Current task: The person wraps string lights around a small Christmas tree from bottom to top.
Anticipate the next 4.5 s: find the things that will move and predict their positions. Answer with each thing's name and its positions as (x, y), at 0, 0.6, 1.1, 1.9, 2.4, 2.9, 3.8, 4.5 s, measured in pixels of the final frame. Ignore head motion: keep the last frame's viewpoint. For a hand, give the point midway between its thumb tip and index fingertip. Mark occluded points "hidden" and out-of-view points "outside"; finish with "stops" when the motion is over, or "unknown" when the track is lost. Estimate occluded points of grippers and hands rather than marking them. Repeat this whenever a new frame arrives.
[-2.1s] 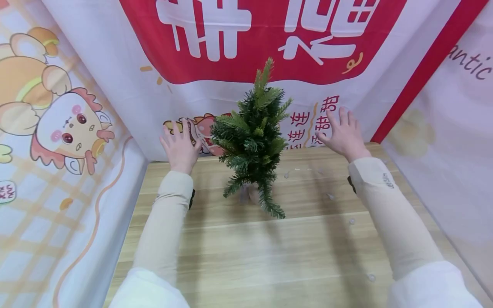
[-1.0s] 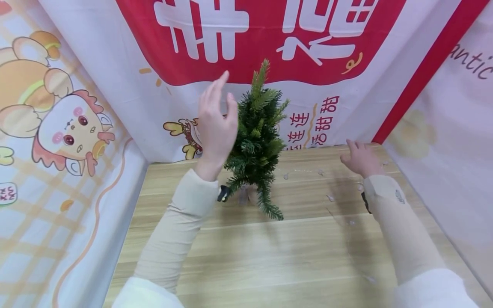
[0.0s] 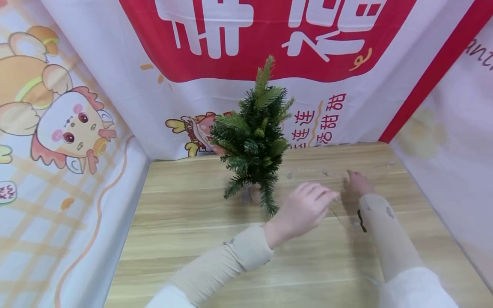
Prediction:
string lights with small clear bulbs: (336, 199) (336, 199) (334, 197) (330, 201) (334, 198) (338, 197) (330, 199) (325, 199)
left hand: (329, 197) (326, 219) (315, 218) (312, 211) (322, 203) (328, 185) (331, 171) (319, 162)
right hand: (342, 174) (344, 181) (347, 184) (354, 186) (351, 171) (345, 166) (342, 171) (373, 170)

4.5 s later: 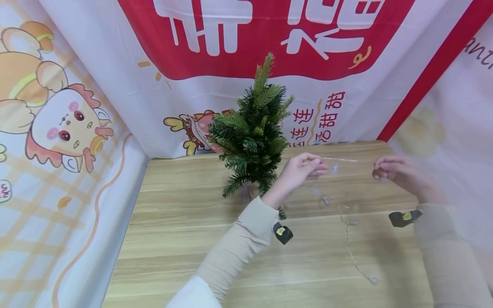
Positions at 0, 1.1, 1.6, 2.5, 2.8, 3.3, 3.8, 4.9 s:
string lights with small clear bulbs: (325, 198) (347, 195) (333, 185) (331, 136) (324, 136) (314, 128) (307, 118) (265, 116)
left hand: (319, 161) (334, 153) (333, 155) (281, 138) (274, 143) (254, 138) (225, 130) (206, 133)
right hand: (372, 169) (358, 144) (367, 158) (380, 135) (390, 130) (411, 116) unknown

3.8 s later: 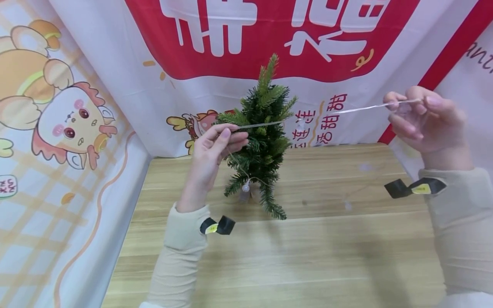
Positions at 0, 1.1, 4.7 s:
string lights with small clear bulbs: (312, 117) (275, 114) (287, 63)
left hand: (229, 129) (211, 132) (193, 123)

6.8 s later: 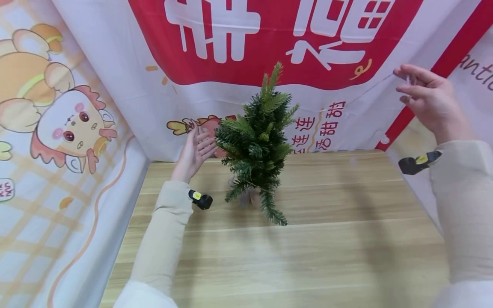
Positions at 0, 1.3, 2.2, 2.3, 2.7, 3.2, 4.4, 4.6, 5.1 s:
string lights with small clear bulbs: (324, 120) (318, 156) (306, 159) (304, 159) (296, 157) (287, 156) (279, 162) (278, 154) (267, 158)
left hand: (199, 130) (211, 140) (259, 152) (260, 152) (266, 141) (268, 147) (257, 163) (254, 154) (260, 148)
right hand: (396, 74) (379, 132) (336, 138) (328, 136) (311, 135) (299, 149) (344, 135) (340, 116) (319, 113)

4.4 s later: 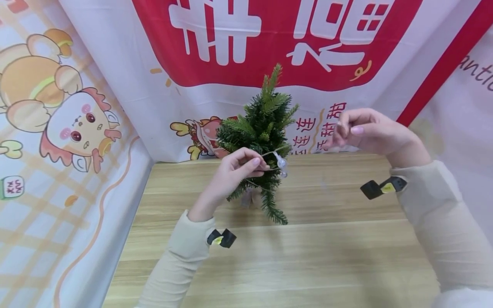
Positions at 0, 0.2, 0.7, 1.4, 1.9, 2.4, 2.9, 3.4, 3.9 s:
string lights with small clear bulbs: (279, 160) (278, 152) (267, 156) (261, 159) (258, 156) stops
left hand: (258, 161) (255, 153) (260, 147) (230, 141) (223, 131) (211, 130) (205, 130) stops
right hand: (341, 134) (336, 115) (316, 112) (326, 107) (329, 60) (328, 32) (320, 30) (319, 11) (302, 7)

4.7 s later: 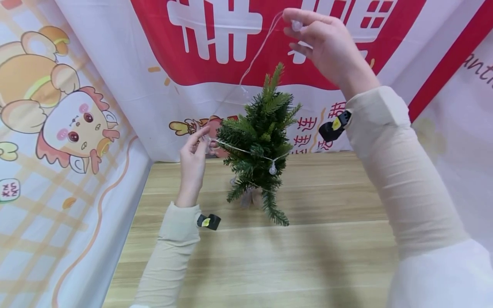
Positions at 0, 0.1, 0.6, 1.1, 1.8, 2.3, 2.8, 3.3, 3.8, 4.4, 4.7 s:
right hand: (285, 20) (287, 20) (292, 24) (298, 39) (314, 62) (322, 69) (317, 67) (308, 72) (293, 69) (277, 49) (282, 55)

